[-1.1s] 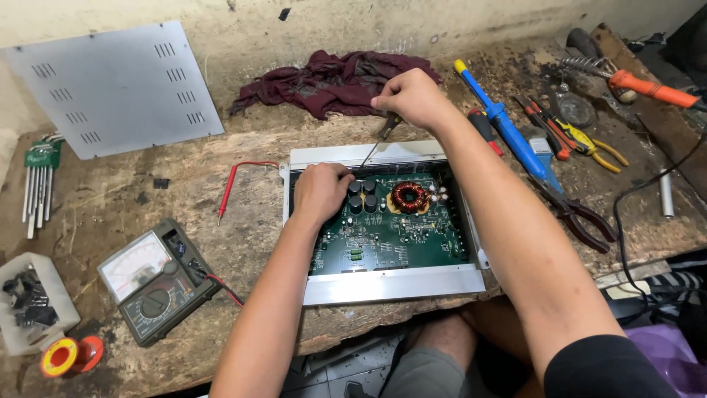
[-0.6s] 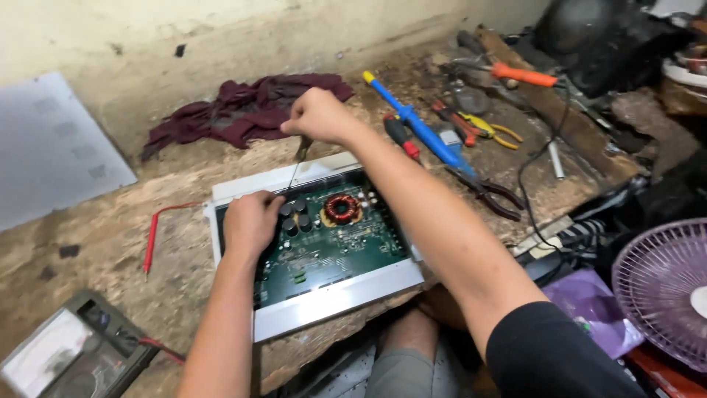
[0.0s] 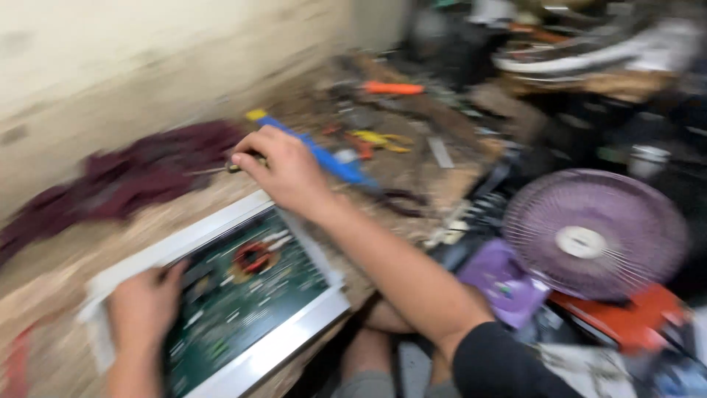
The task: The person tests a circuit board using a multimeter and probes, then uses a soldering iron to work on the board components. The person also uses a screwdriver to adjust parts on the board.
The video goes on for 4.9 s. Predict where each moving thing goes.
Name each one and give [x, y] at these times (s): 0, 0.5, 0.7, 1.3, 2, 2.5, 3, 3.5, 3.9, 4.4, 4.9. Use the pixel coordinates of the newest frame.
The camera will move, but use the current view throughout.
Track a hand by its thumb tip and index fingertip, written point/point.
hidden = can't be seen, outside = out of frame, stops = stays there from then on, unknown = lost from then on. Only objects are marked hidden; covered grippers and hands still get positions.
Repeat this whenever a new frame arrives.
small screwdriver with amber handle: [229, 168] [298, 200] [317, 209] stops
dark-handled long-nose pliers: [394, 199] [394, 199] [394, 197] [326, 228] [221, 253] [220, 251] [218, 261] [221, 250] [219, 249] [217, 245] [239, 241]
left hand: [180, 264]/[172, 274] [218, 235]/[207, 240] [185, 261]/[177, 267] [179, 265]/[179, 266] [177, 270]/[180, 270] [175, 271]/[179, 271] [175, 271]/[178, 271] [176, 270]/[178, 270] [168, 270]/[170, 270] [166, 269]/[169, 270] [165, 265]/[166, 265]
right hand: [242, 156]/[242, 153] [384, 193]/[388, 174] [401, 215]/[404, 188] [316, 238]/[323, 228] [250, 254]/[258, 250] [248, 250]/[256, 247] [245, 264]/[252, 258] [250, 256]/[256, 250] [245, 257]/[249, 249] [239, 255]/[245, 241] [268, 259]/[274, 249]

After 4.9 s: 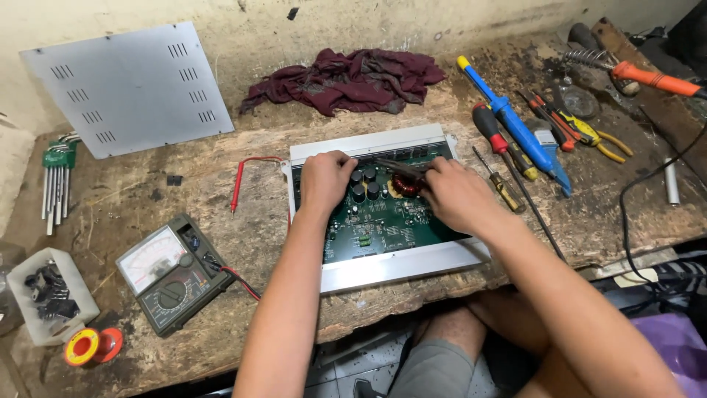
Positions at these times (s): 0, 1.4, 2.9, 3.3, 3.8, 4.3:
dark-handled long-nose pliers: [413, 171] [392, 161] [394, 156] [384, 154] [394, 156] [471, 153]
right hand: [428, 199]/[435, 193] [415, 175]/[414, 169] [406, 173]/[412, 163] [397, 168]/[402, 161] [407, 175]/[408, 163] [457, 167]/[462, 162]

